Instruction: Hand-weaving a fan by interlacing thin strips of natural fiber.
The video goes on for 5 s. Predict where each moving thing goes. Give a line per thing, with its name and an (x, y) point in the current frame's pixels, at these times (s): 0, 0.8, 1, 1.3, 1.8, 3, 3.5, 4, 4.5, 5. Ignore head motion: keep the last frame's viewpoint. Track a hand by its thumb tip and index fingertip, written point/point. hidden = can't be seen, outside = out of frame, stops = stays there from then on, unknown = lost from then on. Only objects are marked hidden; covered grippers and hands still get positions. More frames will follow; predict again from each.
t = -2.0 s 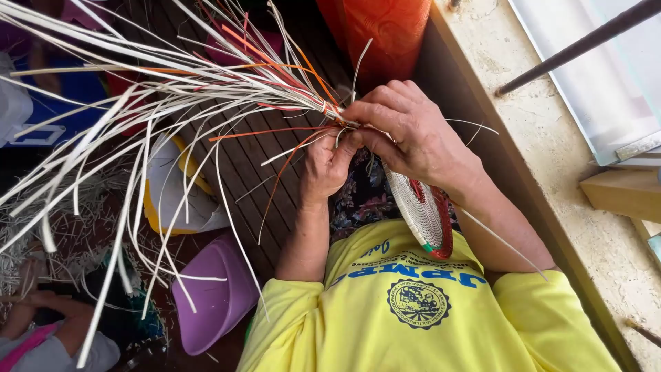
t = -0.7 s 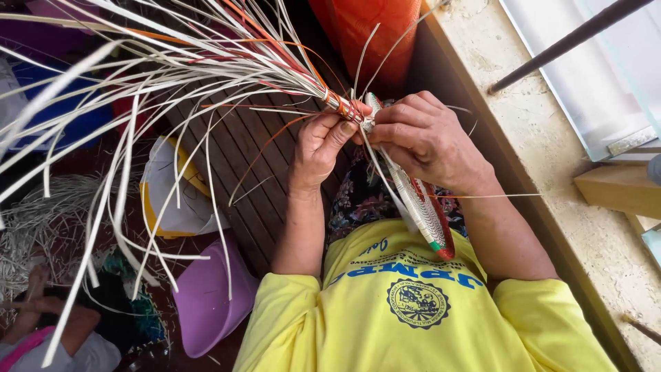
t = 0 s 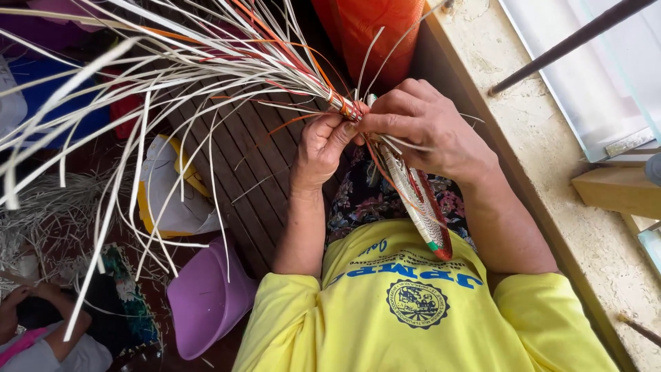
woven fan with loose fiber strips: (409, 186) (407, 187) (404, 186) (402, 192) (382, 184) (378, 183) (375, 184) (376, 179) stops
left hand: (361, 124)/(367, 141) (359, 134)/(357, 125) (351, 127)/(360, 110) (349, 122)/(355, 110) (349, 141)/(356, 115) (359, 129)/(363, 113) (361, 133)/(361, 138) (359, 125)/(365, 137) (357, 142)/(365, 122) (356, 123)/(364, 114)
right hand: (375, 130)/(360, 125) (350, 128)/(354, 112) (364, 137)/(364, 125) (372, 153)/(358, 137) (375, 134)/(368, 100) (362, 134)/(357, 139) (343, 129)/(336, 111) (363, 148)/(352, 142) (340, 134)/(358, 108) (367, 151)/(358, 148)

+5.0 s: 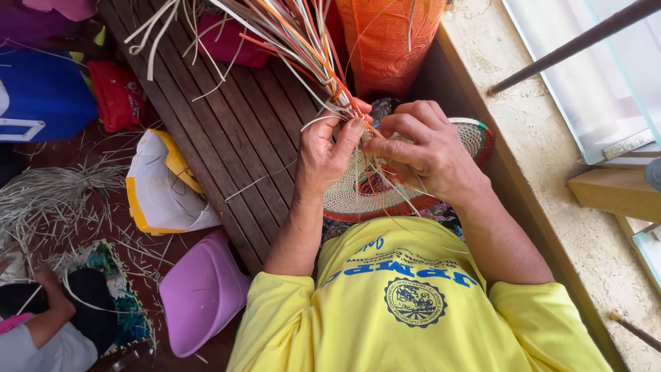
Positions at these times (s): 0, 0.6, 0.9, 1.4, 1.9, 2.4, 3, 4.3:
woven fan with loose fiber strips: (384, 178) (384, 157) (408, 184) (407, 178) (428, 198) (421, 197) (421, 194) (415, 188)
left hand: (363, 121)/(372, 112) (331, 115)/(340, 92) (375, 135)/(385, 113) (376, 144)/(387, 111) (381, 140)/(373, 115) (374, 134)/(386, 119) (379, 137)/(384, 120) (373, 132)/(380, 116)
right hand: (375, 149)/(366, 146) (409, 162)/(394, 115) (419, 144)/(398, 96) (379, 102)/(373, 86) (382, 140)/(367, 115) (392, 169)/(389, 159) (389, 155)/(395, 147) (380, 144)/(395, 140)

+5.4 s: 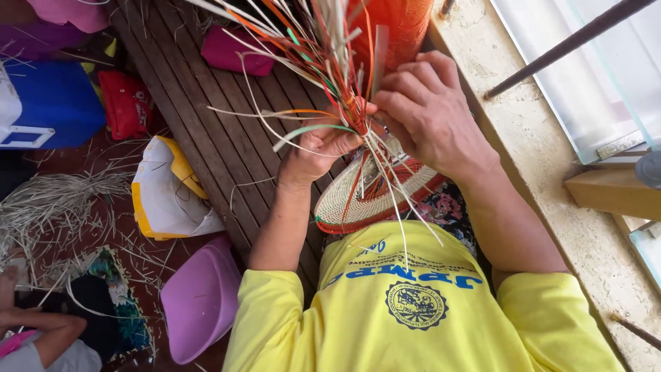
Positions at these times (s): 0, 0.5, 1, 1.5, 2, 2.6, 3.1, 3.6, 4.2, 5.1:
woven fan with loose fiber strips: (382, 181) (372, 181) (384, 156) (375, 179) (375, 177) (377, 177) (378, 162) (382, 176) (382, 178) (387, 170)
left hand: (358, 142)/(362, 105) (366, 137)/(366, 111) (365, 127)/(364, 125) (366, 130)/(368, 118) (366, 128)/(365, 130) (366, 130)/(365, 127) (362, 118)/(367, 113) (361, 123)/(371, 121) (362, 117)/(365, 133) (350, 127)/(354, 113)
right hand: (377, 114)/(375, 101) (366, 135)/(356, 100) (365, 185)/(350, 180) (366, 133)/(360, 129) (352, 132)/(357, 125) (358, 102)/(366, 95) (364, 171)/(354, 166) (368, 140)/(358, 132) (361, 142)/(363, 139) (346, 118)/(348, 107)

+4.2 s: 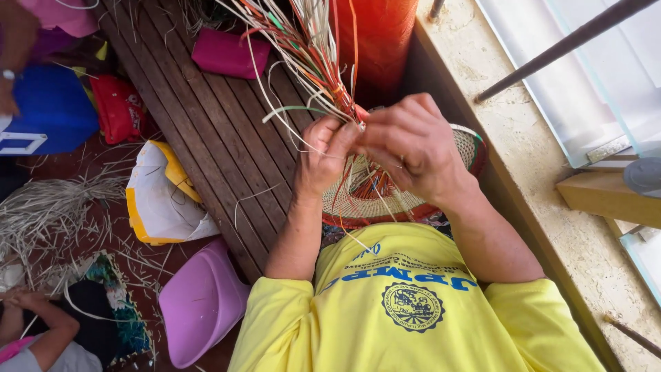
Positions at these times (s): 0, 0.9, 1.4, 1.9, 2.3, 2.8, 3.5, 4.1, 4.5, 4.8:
woven fan with loose fiber strips: (380, 182) (385, 174) (399, 184) (395, 176) (397, 179) (395, 180) (406, 188) (404, 186) (363, 161) (376, 176)
left hand: (359, 120)/(362, 136) (347, 130)/(351, 117) (360, 133)/(363, 101) (367, 140)/(372, 117) (360, 131)/(367, 115) (358, 130)/(364, 144) (363, 134)/(365, 135) (365, 123)/(368, 112) (322, 112)/(323, 82) (349, 140)/(356, 115)
right hand: (358, 147)/(360, 143) (343, 122)/(344, 112) (368, 138)/(369, 115) (357, 100)/(364, 86) (371, 140)/(353, 110) (378, 152)/(363, 146) (349, 135)/(353, 112) (376, 143)/(356, 134) (367, 125)/(359, 81) (379, 131)/(376, 117)

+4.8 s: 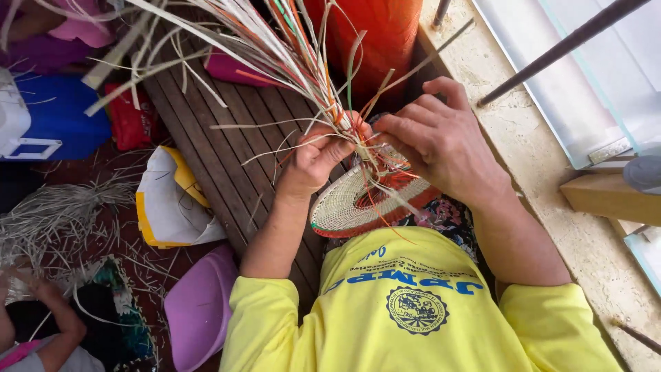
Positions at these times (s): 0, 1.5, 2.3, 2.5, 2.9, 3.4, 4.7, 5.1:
woven fan with loose fiber strips: (378, 181) (381, 192) (380, 192) (378, 183) (382, 192) (385, 194) (389, 185) (388, 188)
left hand: (352, 146)/(359, 123) (366, 144)/(373, 133) (370, 137)/(377, 135) (371, 140)/(376, 130) (369, 140)/(377, 133) (374, 134)/(373, 147) (362, 135)/(372, 128) (370, 138)/(381, 128)
right hand: (381, 138)/(378, 124) (367, 156)/(378, 155) (361, 154)/(357, 150) (365, 178)/(359, 179) (371, 157)/(381, 157) (374, 148)/(364, 149) (395, 184)/(396, 187) (375, 157)/(387, 147)

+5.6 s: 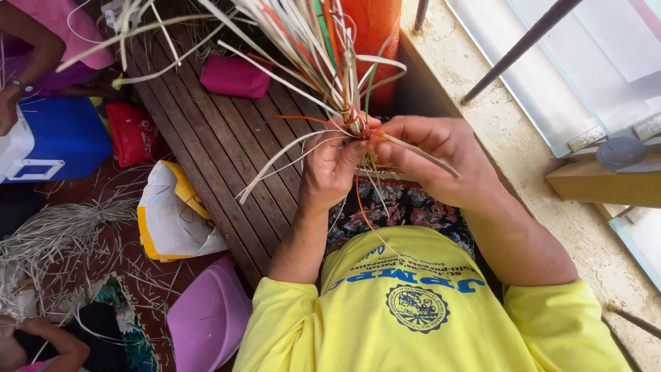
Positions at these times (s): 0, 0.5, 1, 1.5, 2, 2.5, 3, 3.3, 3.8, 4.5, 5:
woven fan with loose fiber strips: (380, 153) (395, 155) (398, 169) (389, 180) (402, 199) (396, 200) (399, 199) (394, 196) (405, 206) (366, 159) (371, 179)
left hand: (366, 140)/(377, 122) (364, 138)/(353, 101) (355, 146)/(356, 123) (354, 151)/(359, 140) (353, 155)/(359, 141) (359, 158)/(362, 151) (353, 153)/(351, 147) (353, 152)/(359, 148) (364, 158)/(360, 145) (296, 131)/(298, 112) (349, 144)/(353, 119)
right hand: (379, 155)/(371, 160) (387, 123)/(373, 94) (389, 121)/(380, 110) (369, 152)/(365, 120) (361, 167)/(343, 151) (376, 189)/(367, 199) (348, 150)/(333, 142) (364, 150)/(361, 148) (342, 162)/(344, 158) (481, 164)/(431, 170) (372, 130)/(373, 122)

